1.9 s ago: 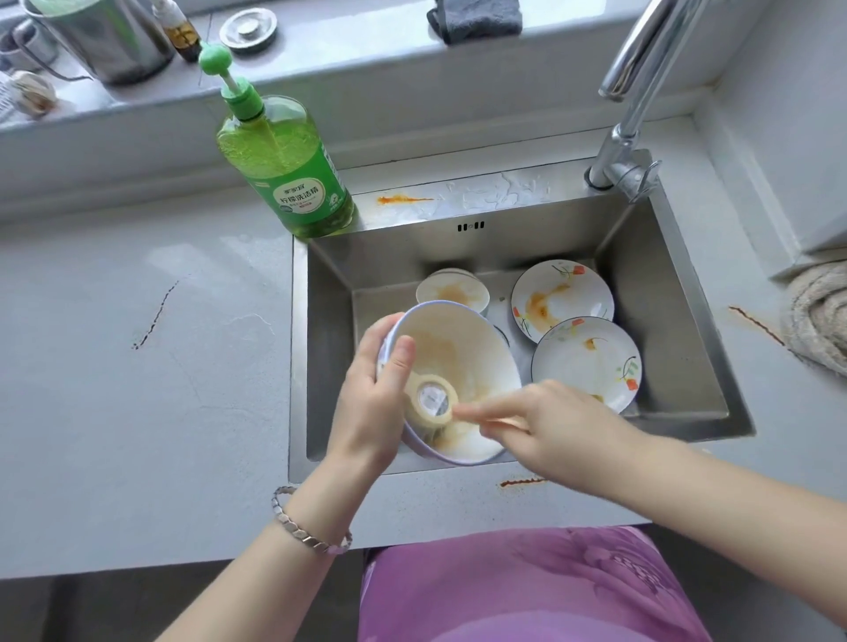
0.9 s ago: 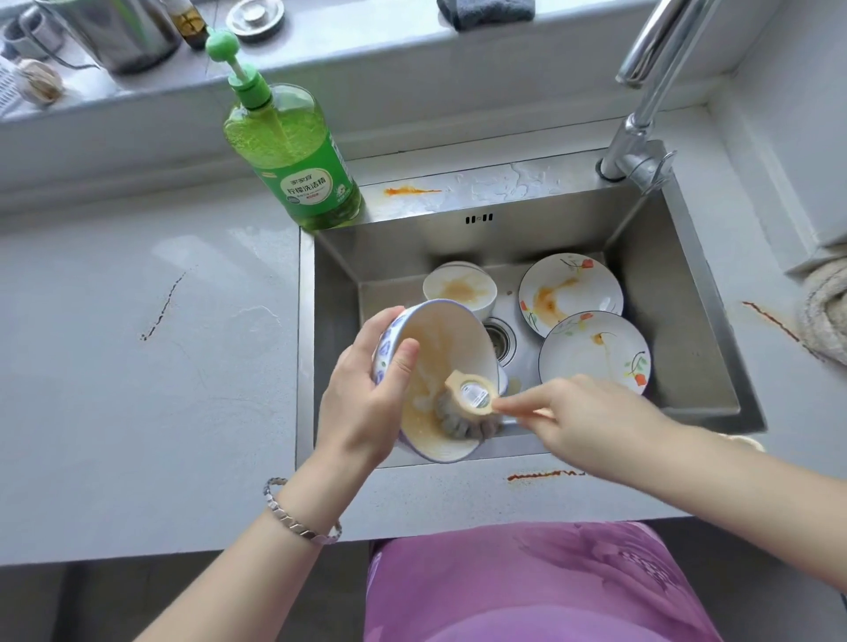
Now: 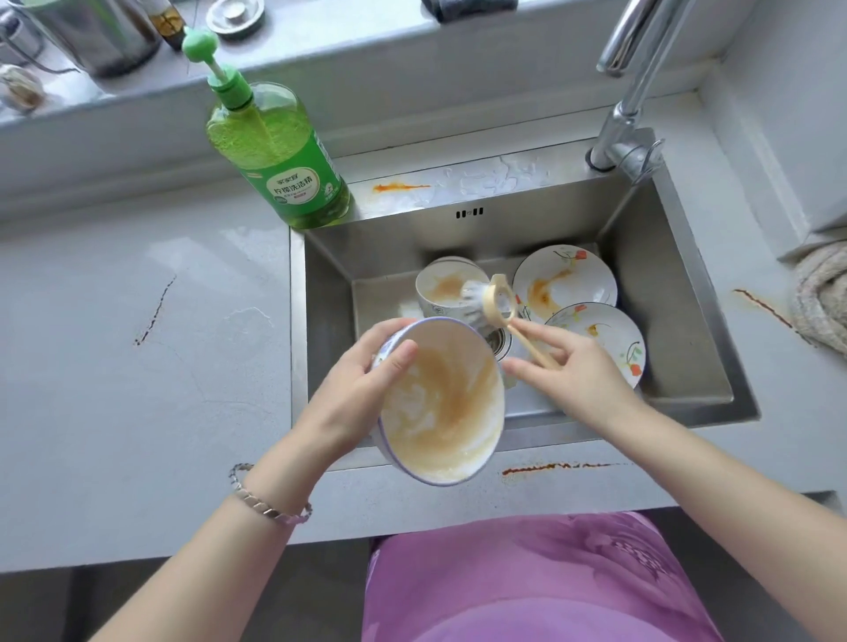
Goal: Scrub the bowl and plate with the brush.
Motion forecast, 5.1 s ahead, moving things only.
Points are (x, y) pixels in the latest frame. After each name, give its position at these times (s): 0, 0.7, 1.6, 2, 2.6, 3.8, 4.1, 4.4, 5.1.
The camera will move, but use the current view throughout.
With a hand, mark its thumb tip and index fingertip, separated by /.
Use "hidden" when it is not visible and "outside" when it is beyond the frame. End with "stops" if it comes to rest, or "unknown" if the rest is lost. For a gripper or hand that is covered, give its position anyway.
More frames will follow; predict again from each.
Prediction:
white bowl with blue rim and flowers: (439, 400) (486, 289) (433, 321) (422, 342) (419, 348) (461, 357) (453, 344) (455, 350) (471, 360)
long-handled beige dish brush: (529, 347) (549, 420) (479, 403) (493, 404) (489, 404) (489, 399) (486, 413) (520, 408) (501, 419)
left hand: (420, 345)/(429, 325) (506, 368)/(429, 298) (375, 306)/(382, 275) (372, 312)/(380, 287) (378, 315)/(387, 295) (414, 340)/(412, 318) (397, 318)/(404, 300) (397, 318)/(411, 311) (416, 326)/(427, 316)
right hand: (501, 358)/(501, 312) (511, 335)/(520, 337) (474, 389)/(444, 377) (481, 393)/(452, 390) (471, 389)/(441, 389) (466, 364)/(451, 326) (454, 376)/(424, 347) (487, 348)/(469, 321) (469, 378)/(444, 343)

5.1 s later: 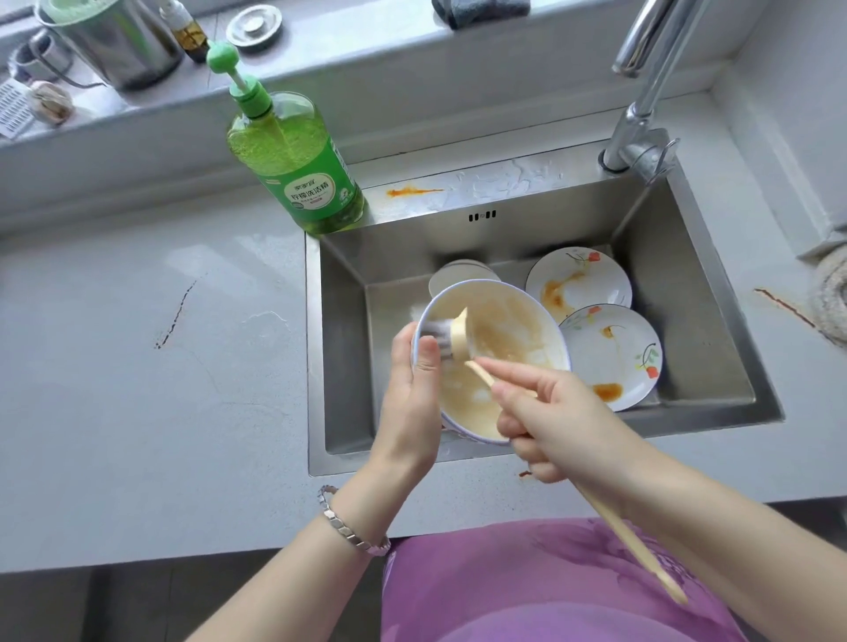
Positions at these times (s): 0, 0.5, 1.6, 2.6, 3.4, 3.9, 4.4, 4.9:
white bowl with blue rim and flowers: (490, 359) (482, 372) (500, 344) (476, 379) (449, 354) (495, 389) (491, 394) (467, 380)
long-handled beige dish brush: (521, 417) (546, 368) (583, 368) (579, 344) (572, 375) (586, 356) (568, 348) (573, 347)
left hand: (436, 324)/(445, 316) (422, 335)/(432, 327) (507, 391)/(502, 398) (456, 428)/(460, 401) (434, 410)/(430, 376) (448, 456)/(459, 417) (493, 407)/(479, 388) (463, 411)/(455, 389)
right hand: (488, 376)/(462, 342) (546, 366)/(514, 331) (534, 330)/(548, 306) (568, 354)/(535, 337) (561, 388)/(533, 360) (542, 423)/(527, 315) (521, 418)/(522, 287) (569, 349)/(531, 326)

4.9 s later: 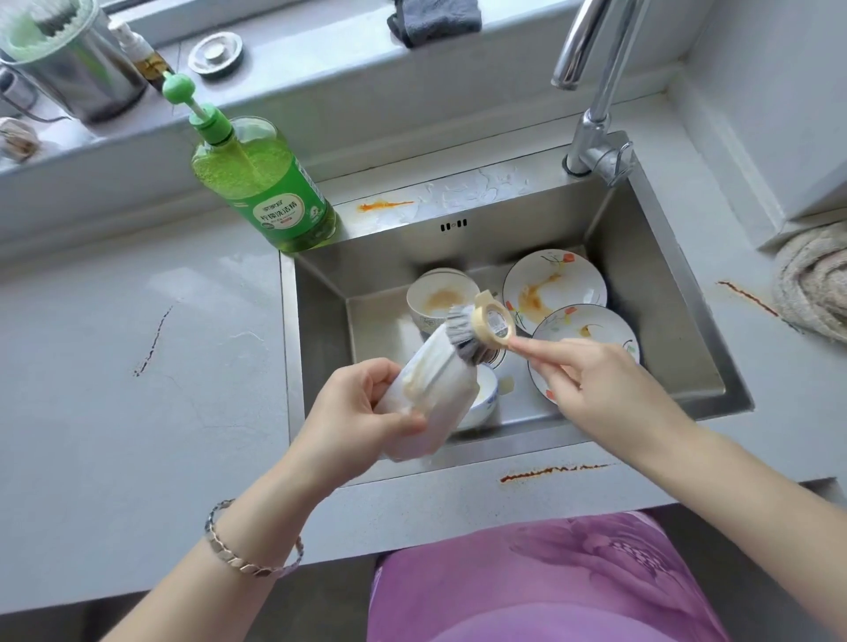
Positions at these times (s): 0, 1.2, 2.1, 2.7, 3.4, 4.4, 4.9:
white bowl with blue rim and flowers: (430, 392) (408, 375) (404, 372) (384, 326) (366, 301) (383, 357) (384, 381)
long-handled beige dish brush: (532, 353) (526, 355) (536, 348) (534, 381) (492, 396) (504, 413) (495, 433)
left hand: (427, 423)/(420, 402) (404, 420)/(397, 387) (390, 421)/(391, 375) (360, 333)/(354, 312) (366, 293)/(350, 290) (362, 366)/(353, 352) (366, 386)/(361, 369)
right hand: (529, 355)/(490, 334) (520, 355)/(488, 347) (532, 343)/(500, 325) (514, 351)/(492, 332) (473, 386)/(449, 350) (497, 409)/(472, 382) (492, 427)/(469, 408)

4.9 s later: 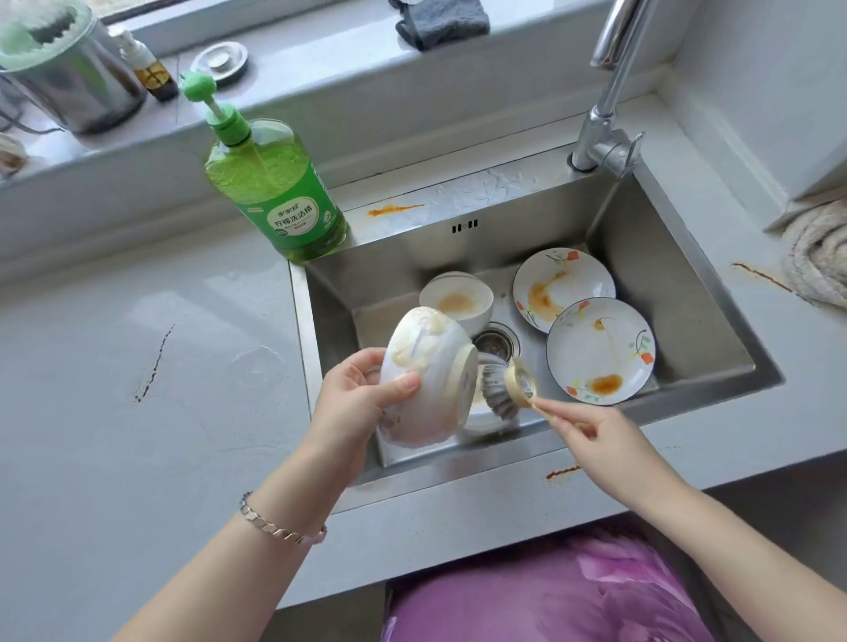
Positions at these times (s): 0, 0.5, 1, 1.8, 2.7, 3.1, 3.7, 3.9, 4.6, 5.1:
white bowl with blue rim and flowers: (427, 377) (472, 277) (445, 299) (382, 320) stops
large white plate with orange flowers: (600, 349) (600, 349) (600, 349) (601, 341) (541, 309) (498, 307) (505, 310) (492, 312) (518, 339) (527, 351)
long-handled beige dish brush: (553, 420) (615, 333) (608, 308) (695, 334) (662, 286) (547, 355) (550, 338) (598, 327) (585, 307) (550, 375)
small white bowl: (457, 302) (457, 302) (462, 323) (389, 352) stops
left hand: (420, 378)/(414, 361) (473, 285)/(473, 279) (446, 309)/(458, 298) (563, 323)/(555, 309) (505, 356)/(500, 317) (482, 374)/(457, 302) (479, 382)/(463, 300) (462, 380)/(448, 304) (473, 399)/(470, 326) (486, 407)/(462, 303)
right hand: (548, 414)/(522, 396) (610, 335)/(595, 316) (605, 312)/(591, 294) (689, 346)/(677, 321) (663, 289)/(635, 266) (562, 361)/(518, 365) (542, 346)/(495, 325) (593, 320)/(544, 305) (579, 300)/(540, 290) (545, 382)/(495, 377)

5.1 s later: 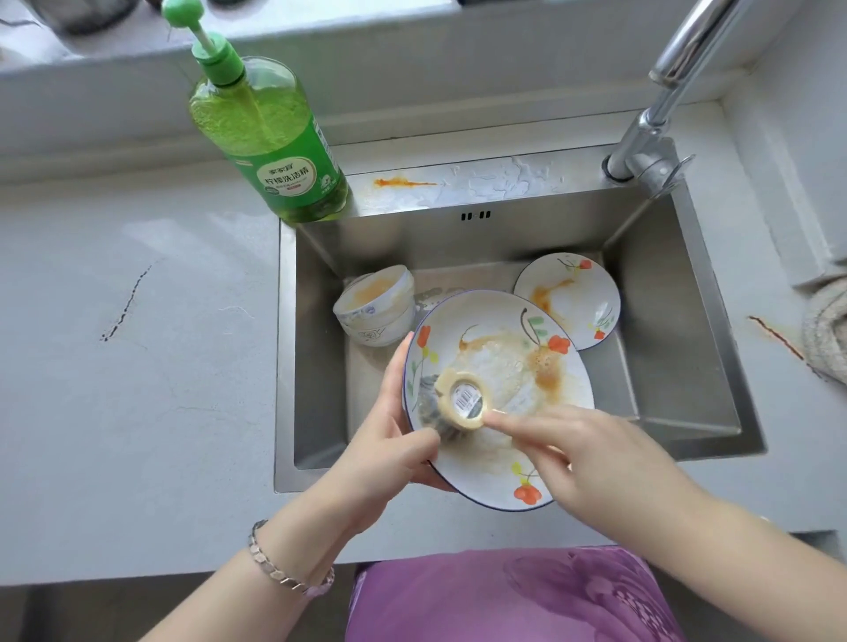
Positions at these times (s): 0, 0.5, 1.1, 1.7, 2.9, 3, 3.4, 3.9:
large white plate with orange flowers: (498, 400) (495, 418) (501, 421) (468, 399) (476, 389) (473, 387) (456, 372) (454, 393)
long-handled beige dish brush: (516, 433) (544, 380) (538, 361) (555, 392) (470, 408) (470, 406) (497, 467) (577, 403)
left hand: (440, 452)/(440, 328) (435, 465)/(442, 343) (433, 470)/(445, 342) (427, 454)/(413, 324) (424, 460)/(406, 326) (420, 460)/(400, 326) (405, 452)/(384, 322) (404, 463)/(394, 330)
right hand: (508, 439)/(458, 421) (540, 379)/(502, 357) (535, 364)/(501, 332) (561, 393)/(524, 356) (471, 414)/(430, 384) (469, 428)/(426, 402) (497, 480)/(455, 461) (581, 409)/(540, 385)

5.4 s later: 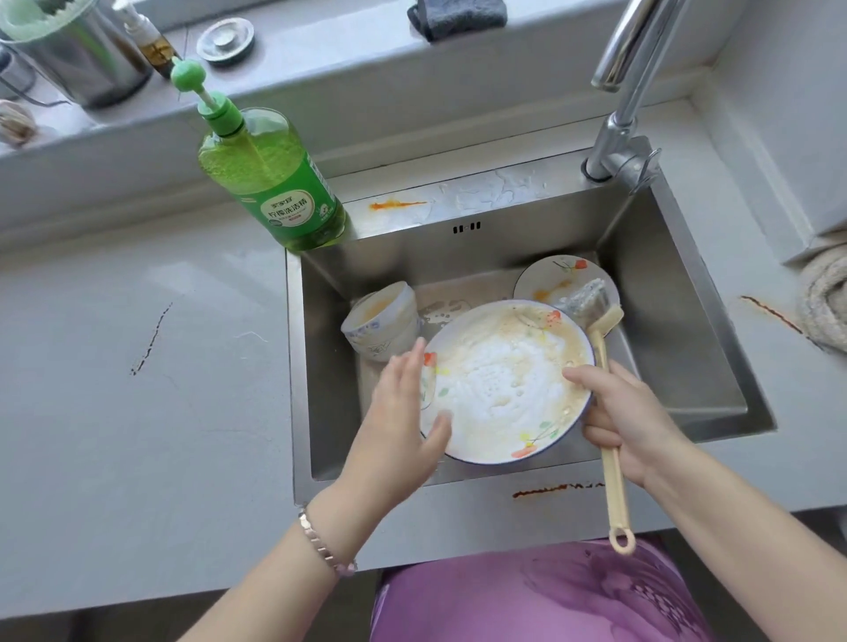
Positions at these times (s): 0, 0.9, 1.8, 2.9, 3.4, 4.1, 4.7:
large white plate with orange flowers: (504, 381) (463, 343) (435, 381) (448, 360) (474, 397) (425, 387) (429, 396)
long-handled beige dish brush: (607, 404) (565, 367) (542, 364) (588, 409) (585, 352) (554, 351) (550, 369)
left hand: (443, 407)/(425, 335) (450, 382)/(471, 320) (439, 417)/(439, 325) (438, 389)/(396, 303) (455, 404)/(439, 333) (435, 400)/(418, 315) (436, 413)/(424, 327)
right hand: (561, 375)/(565, 372) (530, 296)/(520, 298) (535, 364)/(505, 332) (532, 385)/(550, 353) (525, 396)/(526, 329) (527, 342)/(501, 310) (530, 367)/(500, 335)

